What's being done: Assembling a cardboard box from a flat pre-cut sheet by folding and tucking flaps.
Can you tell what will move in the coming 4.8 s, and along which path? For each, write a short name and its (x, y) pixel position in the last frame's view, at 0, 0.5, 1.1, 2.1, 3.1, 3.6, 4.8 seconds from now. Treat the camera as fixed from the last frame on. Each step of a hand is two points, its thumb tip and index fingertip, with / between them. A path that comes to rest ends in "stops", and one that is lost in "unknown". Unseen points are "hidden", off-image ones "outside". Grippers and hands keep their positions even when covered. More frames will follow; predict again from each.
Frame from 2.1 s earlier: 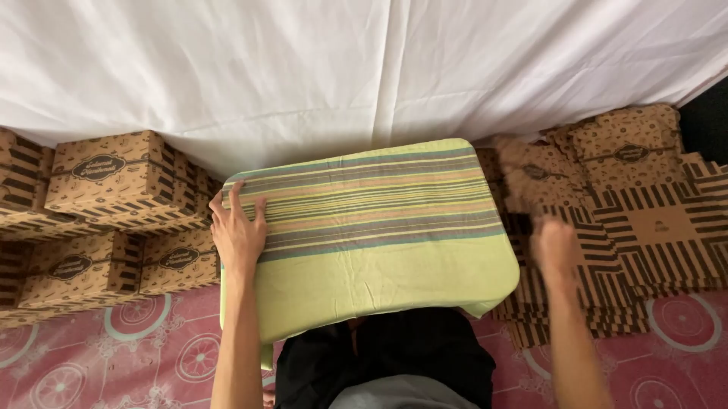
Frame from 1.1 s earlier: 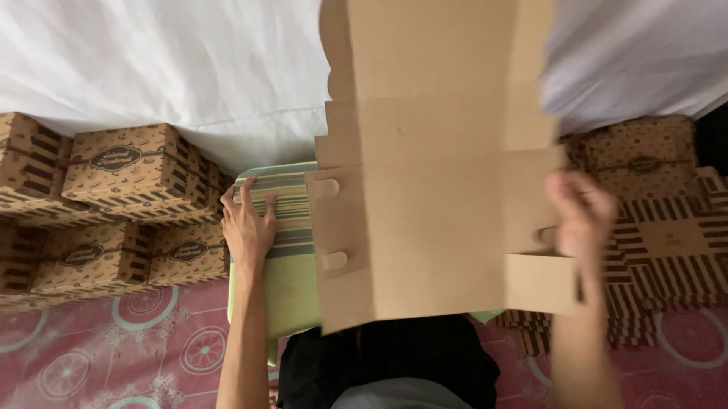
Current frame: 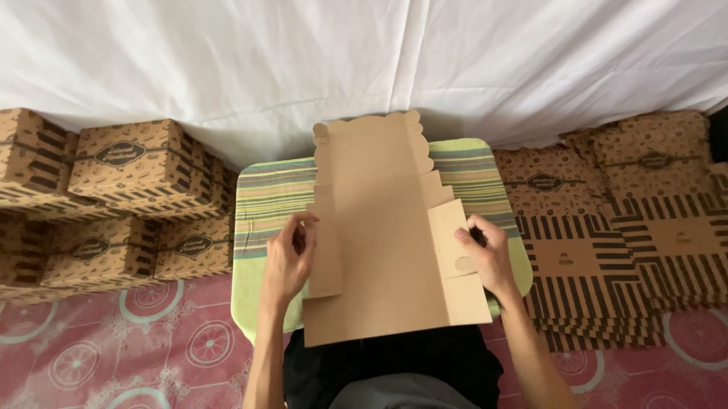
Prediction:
left hand: (314, 234)/(319, 225) (326, 262)/(342, 257) (382, 245)/(380, 235) (406, 262)/(399, 227) (387, 298)/(360, 261) (387, 258)/(362, 220) (387, 256)/(370, 219)
right hand: (455, 234)/(463, 244) (452, 240)/(435, 219) (408, 251)/(400, 239) (410, 260)/(409, 219) (411, 278)/(409, 238) (411, 278)/(409, 237) (404, 251)/(412, 211)

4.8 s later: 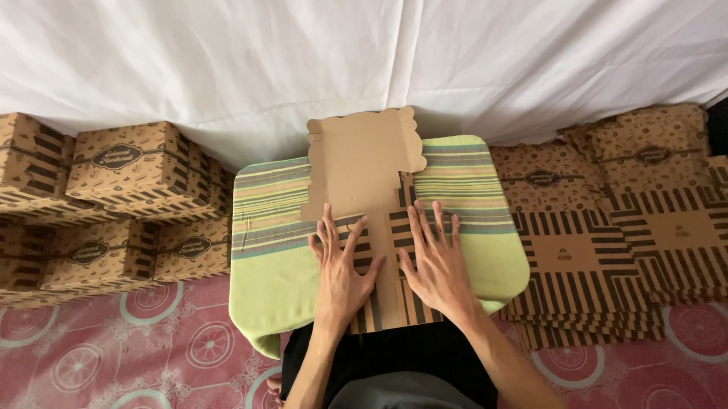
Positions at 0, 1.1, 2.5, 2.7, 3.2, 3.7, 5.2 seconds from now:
left hand: (384, 256)/(367, 219) (407, 237)/(404, 203) (398, 224)/(404, 205) (407, 226)/(404, 205) (420, 243)/(402, 205) (396, 234)/(402, 204) (374, 291)/(351, 253)
right hand: (401, 250)/(409, 210) (414, 243)/(406, 206) (424, 276)/(410, 206) (411, 294)/(406, 209) (408, 284)/(406, 209) (413, 232)/(405, 197) (410, 289)/(412, 246)

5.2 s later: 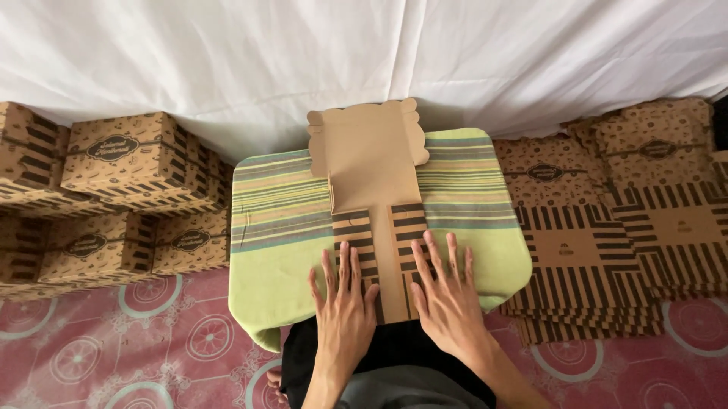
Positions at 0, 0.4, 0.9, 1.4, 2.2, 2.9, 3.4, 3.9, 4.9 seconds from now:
left hand: (377, 286)/(354, 248) (394, 261)/(363, 219) (395, 247)/(384, 208) (406, 244)/(400, 209) (403, 242)/(398, 209) (365, 308)/(349, 266) (360, 327)/(339, 264) (343, 273)/(354, 250) (334, 255)/(345, 244)
right hand: (413, 284)/(416, 241) (406, 254)/(404, 215) (403, 242)/(402, 203) (404, 226)/(403, 190) (413, 231)/(402, 206) (424, 289)/(430, 244) (429, 317)/(427, 242) (432, 282)/(421, 236) (442, 246)/(424, 230)

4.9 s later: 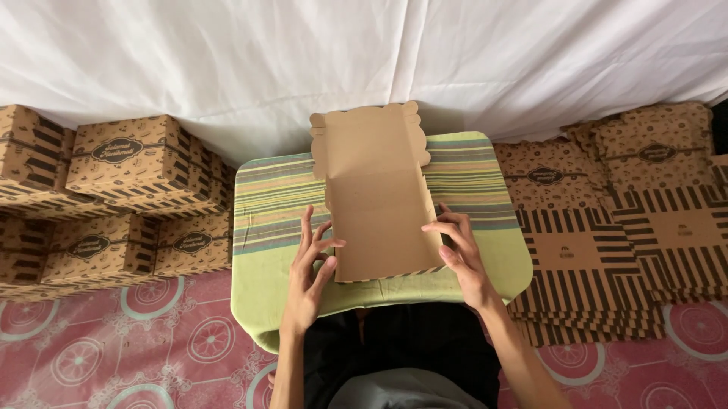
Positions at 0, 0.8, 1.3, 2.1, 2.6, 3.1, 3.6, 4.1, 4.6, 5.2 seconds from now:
left hand: (334, 256)/(346, 245) (313, 256)/(330, 242) (314, 258)/(326, 242) (323, 263)/(329, 242) (327, 261)/(316, 237) (329, 262)/(315, 236) (329, 260)/(315, 237) (327, 261)/(316, 240) (328, 262)/(317, 240) (320, 256)/(312, 235)
right hand: (442, 247)/(424, 231) (439, 246)/(424, 230) (441, 245)/(425, 230) (353, 294)/(332, 271) (352, 284)/(328, 267) (351, 288)/(334, 269) stops

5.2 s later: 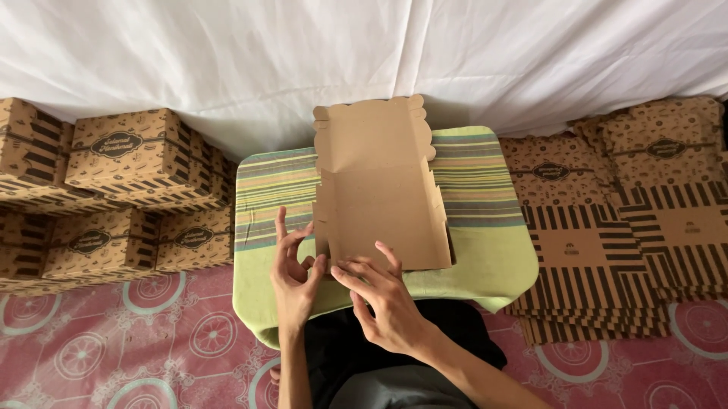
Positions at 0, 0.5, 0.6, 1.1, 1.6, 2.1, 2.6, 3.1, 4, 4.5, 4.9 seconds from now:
left hand: (322, 254)/(313, 232) (324, 254)/(323, 235) (331, 256)/(329, 241) (339, 264)/(337, 250) (341, 265)/(340, 258) (337, 270)/(339, 259) (337, 269)/(335, 263) (341, 266)/(338, 266) (338, 263)/(340, 265) (397, 307)/(402, 294) (408, 319)/(416, 276)
right hand: (356, 291)/(332, 270) (354, 292)/(331, 270) (352, 292)/(332, 267) (343, 264)/(342, 273) (338, 262)/(340, 269) (339, 262)/(341, 267) (353, 262)/(353, 270) (397, 236)/(392, 234) (439, 245)/(435, 229) stops

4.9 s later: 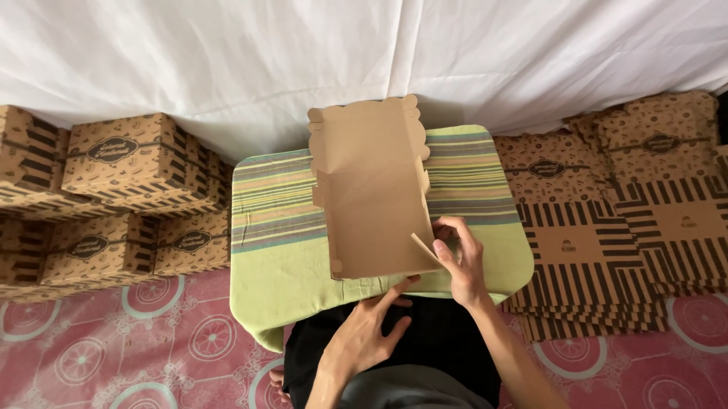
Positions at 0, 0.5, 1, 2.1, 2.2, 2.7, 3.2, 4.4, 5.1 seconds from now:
left hand: (408, 318)/(416, 274) (410, 319)/(403, 257) (441, 318)/(434, 244) (436, 316)/(441, 248) (436, 317)/(441, 249) (436, 314)/(440, 247) (441, 293)/(446, 244) (446, 264)/(440, 236) (448, 264)/(448, 246)
right hand: (436, 242)/(433, 228) (435, 242)/(432, 225) (443, 242)/(438, 222) (446, 259)/(449, 235) (447, 256)/(448, 236) (447, 254)/(446, 240) (446, 250)/(450, 237) stops

